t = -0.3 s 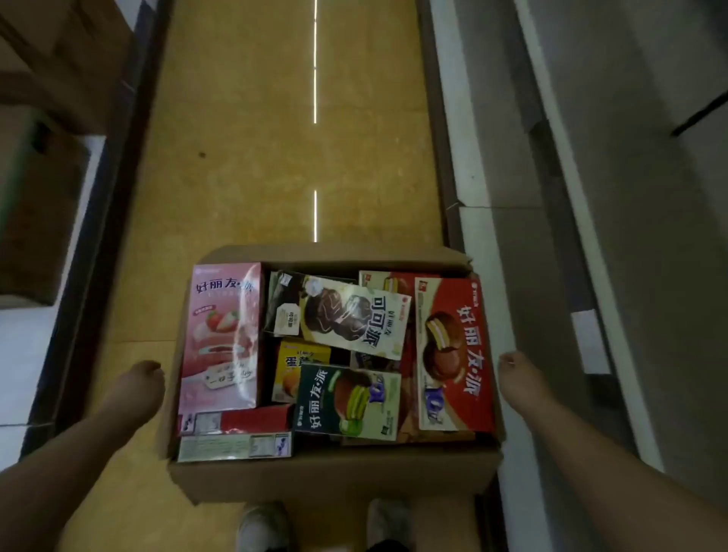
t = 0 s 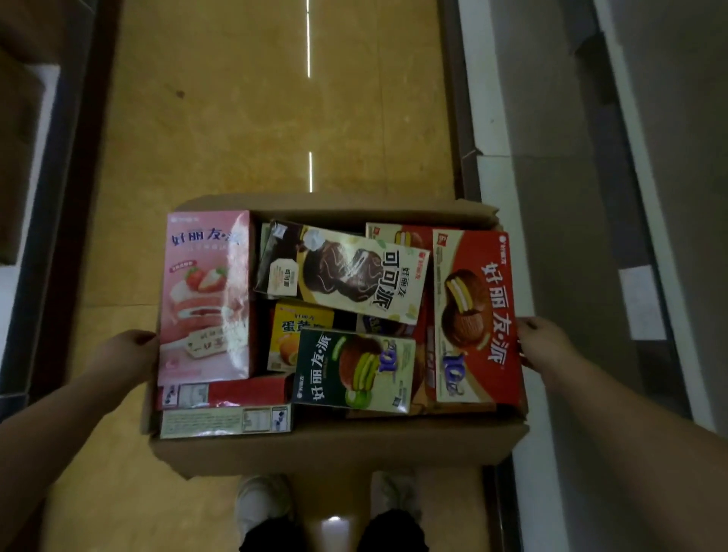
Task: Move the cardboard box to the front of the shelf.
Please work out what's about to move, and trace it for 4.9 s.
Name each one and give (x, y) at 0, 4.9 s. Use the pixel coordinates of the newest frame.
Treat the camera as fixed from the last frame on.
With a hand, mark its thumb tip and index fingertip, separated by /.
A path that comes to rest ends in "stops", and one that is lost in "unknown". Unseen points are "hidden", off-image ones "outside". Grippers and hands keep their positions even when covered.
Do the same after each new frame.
open cardboard box: (338, 332) outside
left hand: (164, 338)/(157, 344) outside
right hand: (512, 317)/(504, 329) outside

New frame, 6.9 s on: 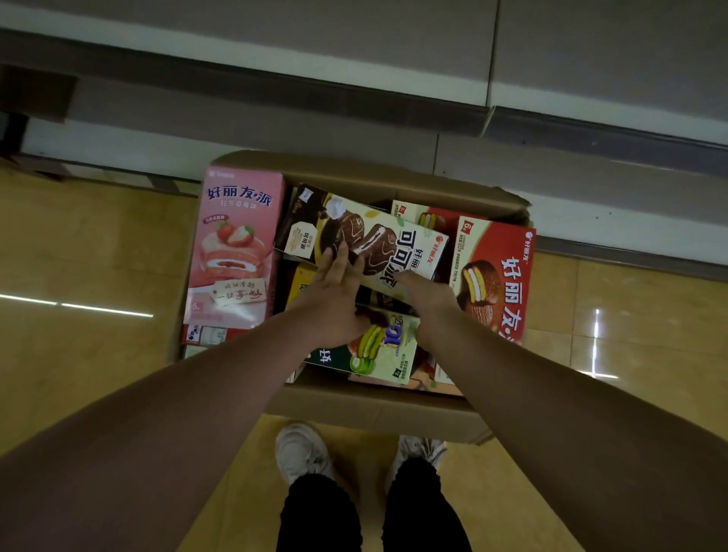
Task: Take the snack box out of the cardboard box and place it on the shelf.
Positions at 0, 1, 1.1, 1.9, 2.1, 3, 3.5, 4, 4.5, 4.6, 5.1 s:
white and brown cocoa pie box: (362, 241) (382, 305) (382, 315) (383, 310) (383, 306) hidden hidden hidden hidden hidden hidden
left hand: (373, 319)/(359, 249) (399, 324)/(367, 307) (396, 331)/(358, 311) (402, 323)/(370, 320) (398, 318)/(367, 313) unknown
right hand: (392, 274)/(399, 282) (499, 252)/(513, 263) (493, 302)/(531, 313) (499, 309)/(514, 319) (459, 320)/(499, 299) unknown

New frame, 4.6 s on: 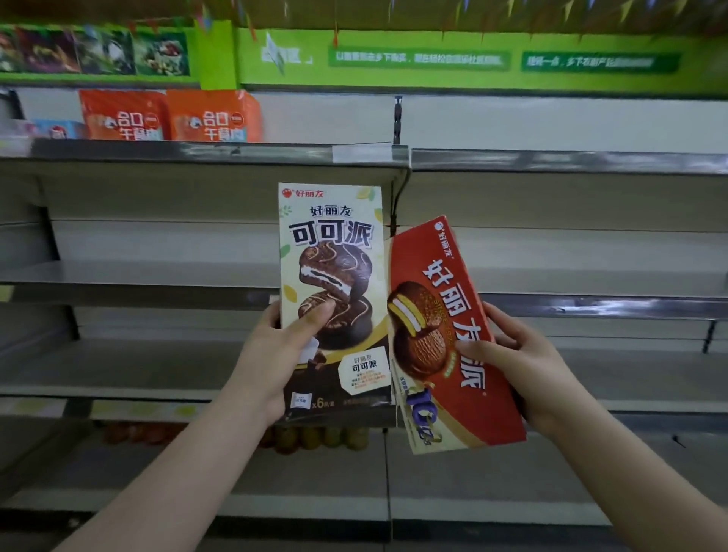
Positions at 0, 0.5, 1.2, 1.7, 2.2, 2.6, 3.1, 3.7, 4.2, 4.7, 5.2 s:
white and brown cocoa pie box: (336, 303) (289, 306) (208, 302) (174, 300) (227, 310) (218, 321) (197, 417) (84, 399) outside outside outside
large red choco pie box: (452, 336) (411, 331) (391, 277) (348, 279) stops
left hand: (333, 305)/(321, 297) (296, 310)/(284, 301) (219, 299)/(223, 300) (214, 308)/(237, 302) (84, 296)/(171, 301) (177, 302)/(162, 287) (227, 392)/(190, 299) outside outside outside outside
right hand: (457, 348)/(467, 299) (417, 334)/(444, 317) (375, 248)/(385, 279) (272, 357)/(287, 312) (346, 343)/(339, 327) (339, 296)/(336, 246) (216, 398)/(196, 308) (211, 346)/(196, 340) outside outside (58, 247)/(75, 231)

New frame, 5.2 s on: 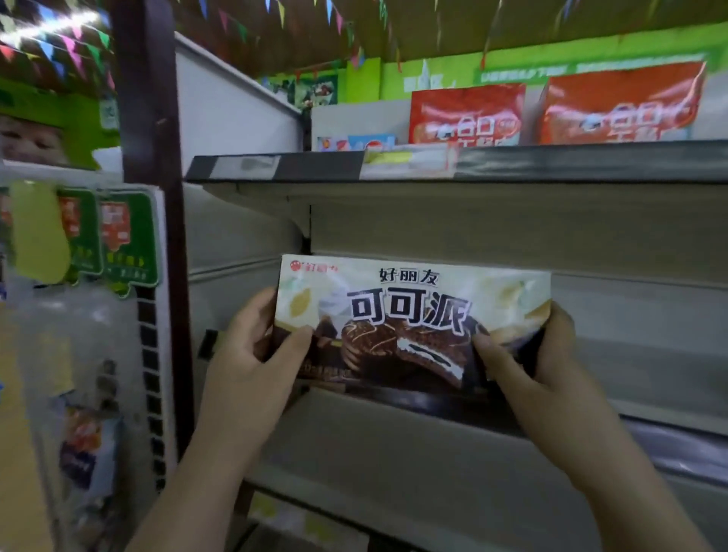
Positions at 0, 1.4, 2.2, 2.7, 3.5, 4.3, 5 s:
white and brown cocoa pie box: (409, 324) (393, 287) (383, 281) (442, 307) stops
left hand: (307, 322)/(299, 285) (358, 297)/(349, 292) (385, 285)/(392, 284) outside/(726, 366) outside (649, 519)/(608, 447) outside/(641, 322)
right hand: (482, 334)/(511, 308) (453, 302)/(469, 310) (461, 301)/(472, 304) outside outside outside outside

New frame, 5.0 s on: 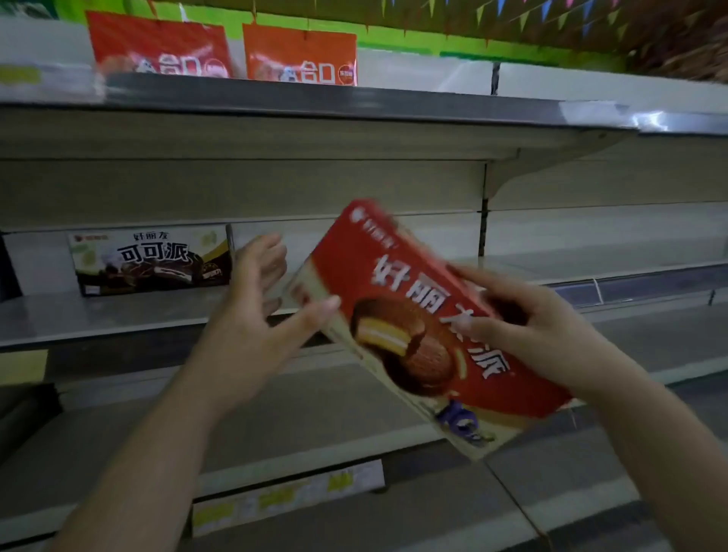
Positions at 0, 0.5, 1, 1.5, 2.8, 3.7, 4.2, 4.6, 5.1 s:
white and brown cocoa pie box: (151, 261) (151, 261) (151, 261) (151, 261) (151, 261) (185, 249) (188, 250) (232, 247) (233, 248)
large red choco pie box: (427, 330) (397, 311) (336, 256) (330, 248) (282, 239) (25, 265) (23, 264) (33, 258) (32, 259)
left hand: (341, 307)/(287, 224) (303, 262)/(295, 253) (264, 197)/(252, 212) (260, 259)/(264, 256) (249, 251)/(240, 251) (105, 301)/(57, 223) (92, 293)/(56, 228) (79, 279)/(49, 219) (79, 288)/(48, 221)
right hand: (463, 324)/(448, 257) (477, 256)/(478, 204) (393, 228)/(407, 216) (377, 233)/(394, 223) (338, 237)/(365, 215) (187, 238)/(216, 235) (214, 237)/(256, 229) (272, 241)/(295, 236) (278, 241)/(288, 247)

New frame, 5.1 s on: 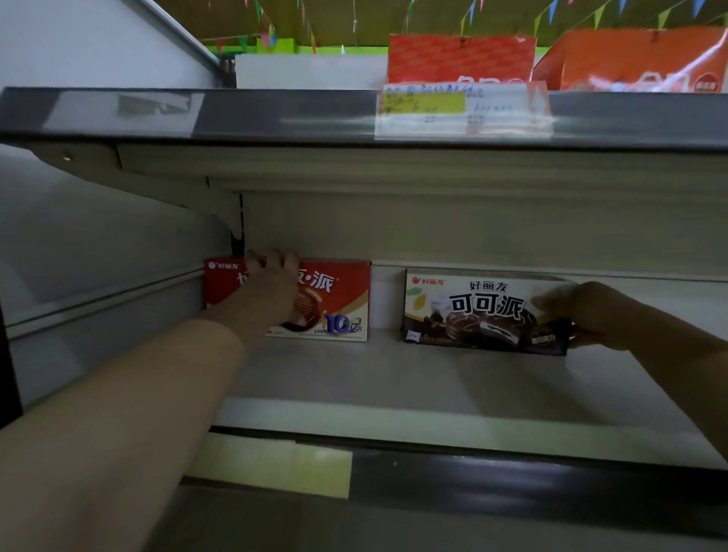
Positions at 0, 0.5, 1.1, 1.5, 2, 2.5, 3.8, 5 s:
white and brown cocoa pie box: (488, 311) (449, 307) (447, 309) (459, 308) (523, 340) hidden hidden hidden
large red choco pie box: (288, 299) (283, 300) (286, 298) (295, 300) (340, 340) hidden hidden hidden
left hand: (305, 326)/(288, 253) (319, 328)/(318, 252) (387, 312)/(371, 264) (397, 309)/(394, 242) (643, 428)/(620, 393) unknown
right hand: (529, 303)/(533, 310) (474, 300)/(491, 310) (470, 318)/(523, 303) (513, 314)/(549, 323) (659, 396)/(641, 394) unknown

